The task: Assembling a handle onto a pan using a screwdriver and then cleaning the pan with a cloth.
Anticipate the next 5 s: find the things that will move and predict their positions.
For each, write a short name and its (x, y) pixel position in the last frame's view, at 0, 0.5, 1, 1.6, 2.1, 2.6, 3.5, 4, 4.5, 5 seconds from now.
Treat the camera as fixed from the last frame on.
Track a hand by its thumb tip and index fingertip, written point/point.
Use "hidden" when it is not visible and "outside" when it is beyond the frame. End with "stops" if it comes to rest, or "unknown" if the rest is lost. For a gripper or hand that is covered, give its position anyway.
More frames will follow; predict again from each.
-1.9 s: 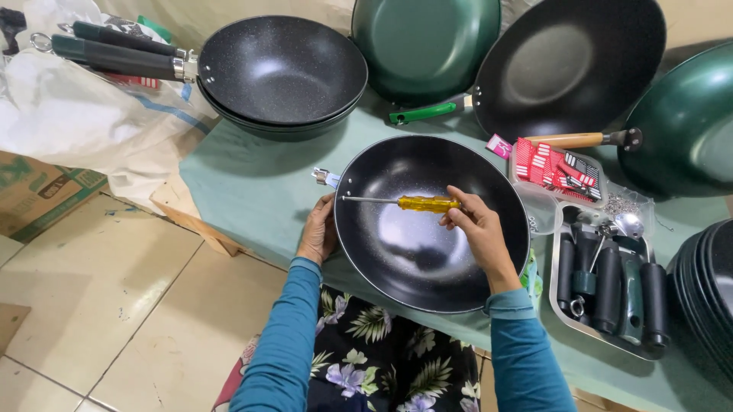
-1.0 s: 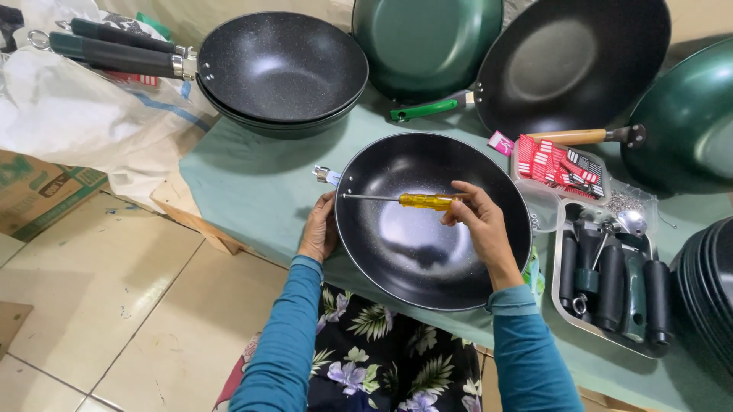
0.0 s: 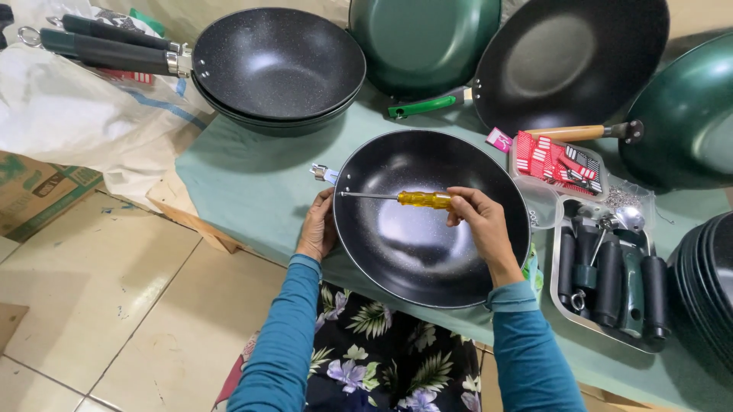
black speckled wok: (432, 219) (431, 219) (431, 219) (429, 219) (433, 224) (433, 224) (434, 227) (423, 225) (400, 225) (404, 217)
yellow-handled screwdriver: (404, 198) (404, 197) (405, 198) (406, 199) (408, 216) (569, 305) (552, 294) (562, 295) stops
left hand: (334, 195)/(335, 191) (333, 195)/(335, 191) (334, 195)/(335, 192) (333, 200)/(336, 195) (369, 227)/(373, 212) (538, 350)/(554, 316) (510, 307)/(518, 280) (420, 320)/(436, 308) (289, 254)/(298, 221) (424, 309)/(436, 286)
right hand: (454, 199)/(449, 190) (455, 203)/(455, 181) (454, 200)/(445, 190) (452, 201)/(446, 186) (445, 229)/(442, 211) (597, 369)/(608, 351) (529, 334)/(538, 319) (545, 307)/(548, 294) (498, 254)/(501, 236) (452, 304)/(458, 274)

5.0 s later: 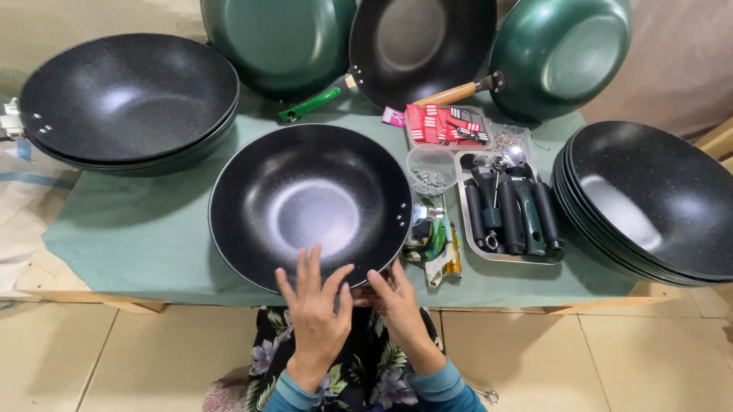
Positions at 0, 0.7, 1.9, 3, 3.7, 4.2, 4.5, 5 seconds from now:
black speckled wok: (310, 209) (308, 210) (308, 210) (308, 210) (308, 209) (307, 209) (303, 207) (295, 203)
black tubular pan handle: (511, 216) (514, 209) (476, 263) (487, 257) (486, 236) (487, 230) (480, 228) (471, 224)
left hand: (346, 291)/(350, 266) (495, 251)/(507, 234) (474, 292)/(472, 257) (441, 241)/(439, 233) (430, 223)/(437, 231) (428, 220)/(438, 229) (409, 218)/(431, 225) (399, 215)/(422, 221)
right hand: (371, 277)/(372, 247) (504, 242)/(522, 220) (487, 252)/(511, 215) (523, 280)/(518, 267) (527, 242)/(525, 230) (529, 224)/(523, 218) (522, 223)/(515, 218) (512, 221)/(506, 215)

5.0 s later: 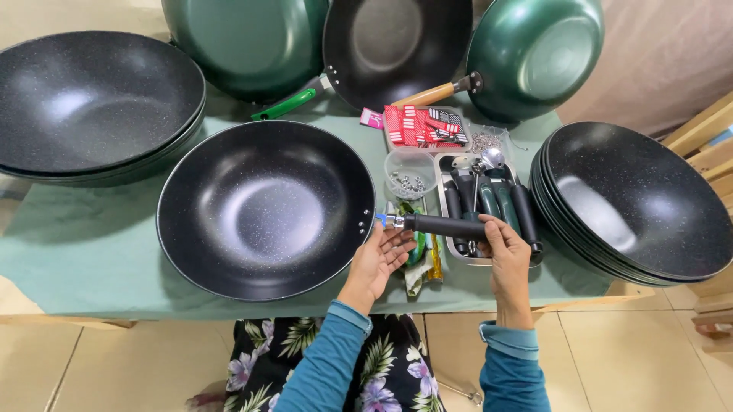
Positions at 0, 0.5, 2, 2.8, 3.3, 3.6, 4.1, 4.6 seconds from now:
left hand: (375, 220)/(399, 226) (373, 221)/(398, 226) (373, 222)/(399, 227) (374, 222)/(399, 227) (373, 223)/(398, 229) (372, 222)/(395, 229) (371, 224)/(395, 231) (410, 247)/(428, 255)
right hand: (488, 224)/(482, 218) (487, 223)/(481, 217) (476, 227)/(469, 214) (476, 227)/(468, 219) (473, 224)/(467, 216) (473, 229)/(465, 220) (462, 239)/(465, 209) (479, 226)/(469, 214)

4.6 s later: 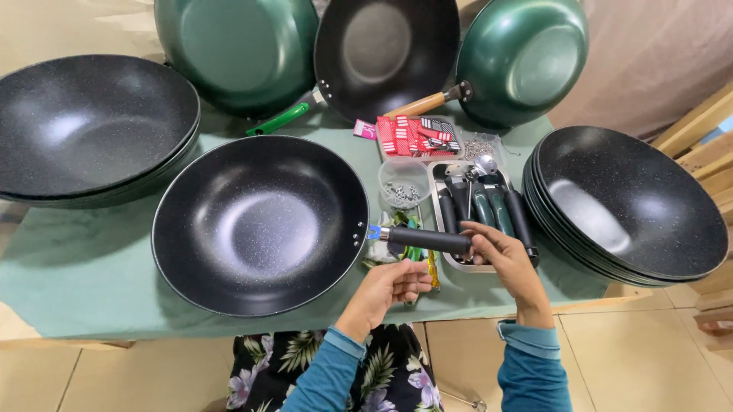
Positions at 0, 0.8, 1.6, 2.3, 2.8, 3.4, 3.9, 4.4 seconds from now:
black speckled wok: (261, 225) (270, 220) (270, 220) (276, 222) (271, 225) stops
green end cap with ring bolt: (468, 227) (474, 227) (507, 244) (555, 296) (503, 259) (484, 249) (482, 250) (480, 244)
left hand: (407, 260)/(425, 266) (471, 205)/(470, 203) (483, 209)/(490, 207) (411, 246)/(418, 243) (400, 237)/(400, 239) (399, 238)/(399, 240) (397, 236)/(397, 241) (389, 233)/(394, 242)
right hand: (474, 236)/(464, 225) (474, 246)/(480, 226) (519, 257)/(514, 246) (577, 308)/(571, 299) (523, 261)/(519, 254) (501, 243)/(495, 240) (493, 243)/(484, 238) (484, 247)/(489, 222)

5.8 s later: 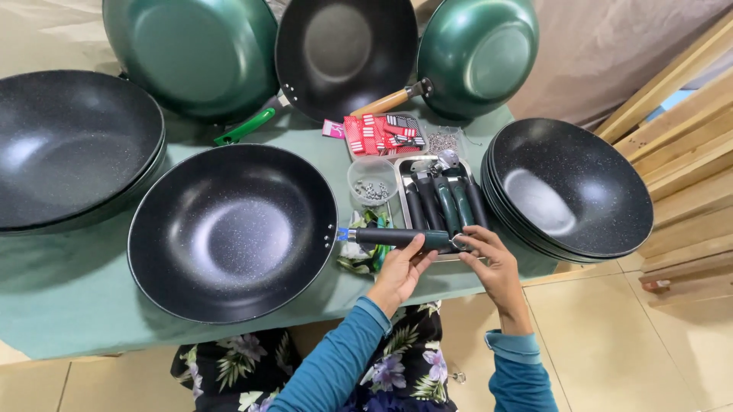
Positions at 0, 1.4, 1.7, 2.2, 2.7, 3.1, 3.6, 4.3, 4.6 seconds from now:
left hand: (420, 235)/(420, 241) (417, 233)/(419, 240) (416, 231)/(418, 237) (415, 230)/(418, 238) (409, 228)/(413, 235) stops
right hand: (458, 254)/(458, 236) (461, 236)/(455, 228) (451, 245)/(453, 226) (441, 240)/(441, 220) (436, 239)/(435, 223) (439, 237)/(440, 216) (453, 244)/(450, 232) (459, 234)/(453, 223) (447, 245)/(447, 227)

